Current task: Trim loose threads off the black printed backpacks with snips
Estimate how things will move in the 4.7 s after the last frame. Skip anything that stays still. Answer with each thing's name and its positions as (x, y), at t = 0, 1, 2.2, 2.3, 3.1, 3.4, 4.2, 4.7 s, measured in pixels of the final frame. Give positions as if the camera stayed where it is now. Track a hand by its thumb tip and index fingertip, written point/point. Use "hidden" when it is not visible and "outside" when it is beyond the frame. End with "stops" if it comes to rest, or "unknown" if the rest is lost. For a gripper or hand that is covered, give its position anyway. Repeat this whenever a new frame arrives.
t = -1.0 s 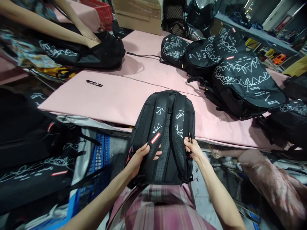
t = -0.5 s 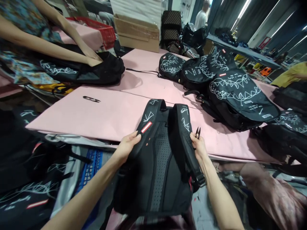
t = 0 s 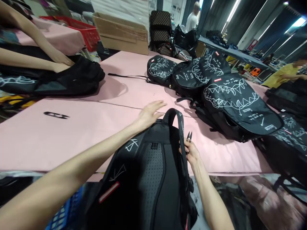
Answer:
black printed backpack: (146, 176) (152, 177) (148, 177) (149, 177) (143, 195) (143, 210) (141, 214) (144, 213)
black thread snips: (189, 138) (196, 145) (198, 147) (198, 147) (221, 153) (159, 161) (168, 180) (171, 168)
left hand: (163, 114)/(165, 106) (178, 125)/(177, 113) (122, 122)/(123, 121) (122, 122)/(122, 120) (146, 143)/(151, 138) (151, 154)/(152, 152) (146, 177)/(148, 177) (149, 172)/(152, 168)
right hand: (181, 141)/(185, 145) (190, 143)/(187, 144) (191, 145)/(188, 146) (192, 145)/(188, 146) (211, 148)/(212, 157) (164, 164)/(157, 160) (172, 177)/(165, 178) (170, 169)/(164, 168)

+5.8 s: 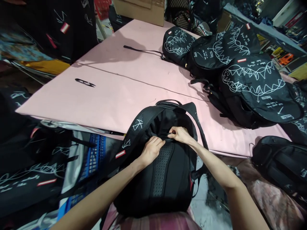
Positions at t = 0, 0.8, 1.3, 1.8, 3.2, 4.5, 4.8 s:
black printed backpack: (157, 163) (159, 165) (159, 163) (159, 163) (165, 163) (160, 163) (159, 162)
black thread snips: (172, 133) (175, 133) (170, 135) (180, 136) (188, 132) (190, 152) (183, 172)
left hand: (161, 144)/(166, 144) (162, 130)/(163, 131) (161, 128)/(162, 130) (168, 129)/(168, 131) (172, 130)/(173, 129) unknown
right hand: (168, 134)/(170, 134) (172, 135)/(172, 133) (169, 135)/(169, 135) (180, 138)/(179, 135) (187, 134)/(185, 132) (186, 157)/(185, 148) (181, 174)/(178, 165)

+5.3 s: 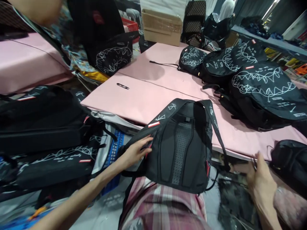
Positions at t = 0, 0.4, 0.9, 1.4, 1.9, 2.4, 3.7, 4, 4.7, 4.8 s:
black printed backpack: (178, 146) (181, 147) (180, 149) (181, 147) (181, 148) (179, 148) (190, 151) (200, 161) (193, 162) (197, 161)
black thread snips: (254, 164) (215, 165) (183, 143) (178, 138) (175, 137) (168, 135) (227, 211) (184, 212) (248, 199) (252, 199)
left hand: (149, 151)/(152, 142) (158, 140)/(162, 135) (161, 135)/(162, 138) (161, 137)/(164, 135) (159, 135)/(161, 137) (159, 133)/(161, 133) (165, 156)/(167, 158) unknown
right hand: (243, 165)/(247, 157) (216, 170)/(214, 164) (182, 145)/(181, 138) (176, 140)/(176, 136) (175, 139)/(175, 135) (169, 135)/(170, 137) (217, 202)/(211, 190) (185, 205)/(187, 199) (249, 193)/(244, 190) (250, 198)/(243, 192)

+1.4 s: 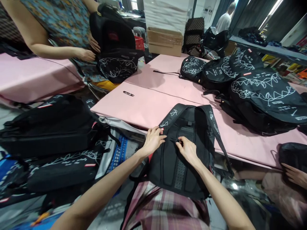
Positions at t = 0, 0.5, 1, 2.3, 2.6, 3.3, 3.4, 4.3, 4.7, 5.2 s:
black printed backpack: (182, 150) (182, 151) (181, 151) (190, 153) (201, 162) (194, 163) (198, 162) (175, 152) (179, 154) (178, 149)
black thread snips: (179, 141) (177, 140) (170, 138) (230, 215) (186, 214) (251, 203) (256, 203) (211, 181) (210, 176) (211, 170)
left hand: (163, 140)/(166, 139) (161, 138)/(163, 140) (161, 136)/(163, 137) (167, 158)/(168, 161) unknown
right hand: (178, 143)/(178, 139) (177, 142)/(177, 138) (170, 138)/(171, 140) (219, 205)/(213, 193) (186, 207)/(189, 202) (252, 197)/(247, 193) (253, 201)/(246, 195) (208, 179)/(207, 173) (207, 173)/(206, 170) (209, 164)/(206, 163)

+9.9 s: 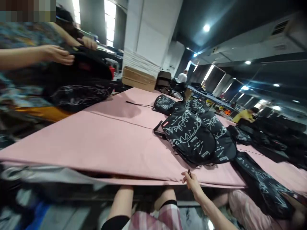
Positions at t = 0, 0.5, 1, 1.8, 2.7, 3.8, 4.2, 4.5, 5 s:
black thread snips: (190, 174) (207, 163) (208, 136) hidden (182, 176) (181, 163) stops
black printed backpack: (188, 137) (188, 137) (189, 137) (155, 178) (145, 187) (152, 188) stops
right hand: (184, 171)/(182, 176) (206, 161)/(203, 162) (206, 135)/(207, 135) (173, 122)/(169, 118) (179, 181)/(176, 183) (183, 164)/(181, 163) stops

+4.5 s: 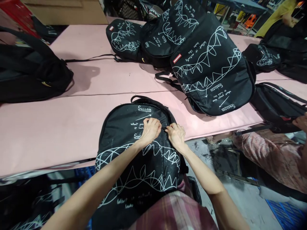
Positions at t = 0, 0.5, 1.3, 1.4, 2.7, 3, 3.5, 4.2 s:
black thread snips: (166, 129) (167, 129) (187, 122) (187, 122) (189, 125) stops
black printed backpack: (138, 160) (140, 160) (139, 159) (139, 159) (136, 164) (141, 163) (141, 161) (141, 174)
left hand: (161, 127)/(161, 127) (161, 127)/(161, 128) (161, 150)/(157, 137) (158, 150)/(156, 138) (152, 170)/(156, 161) (163, 171)/(166, 159) (113, 136)/(111, 133) (111, 141)/(108, 137)
right hand: (166, 129)/(166, 128) (166, 129)/(166, 128) (187, 127)/(187, 121) (184, 131)/(182, 123) (151, 160)/(149, 158) (186, 139)/(184, 136) (169, 135)/(170, 131) (169, 140)/(171, 133)

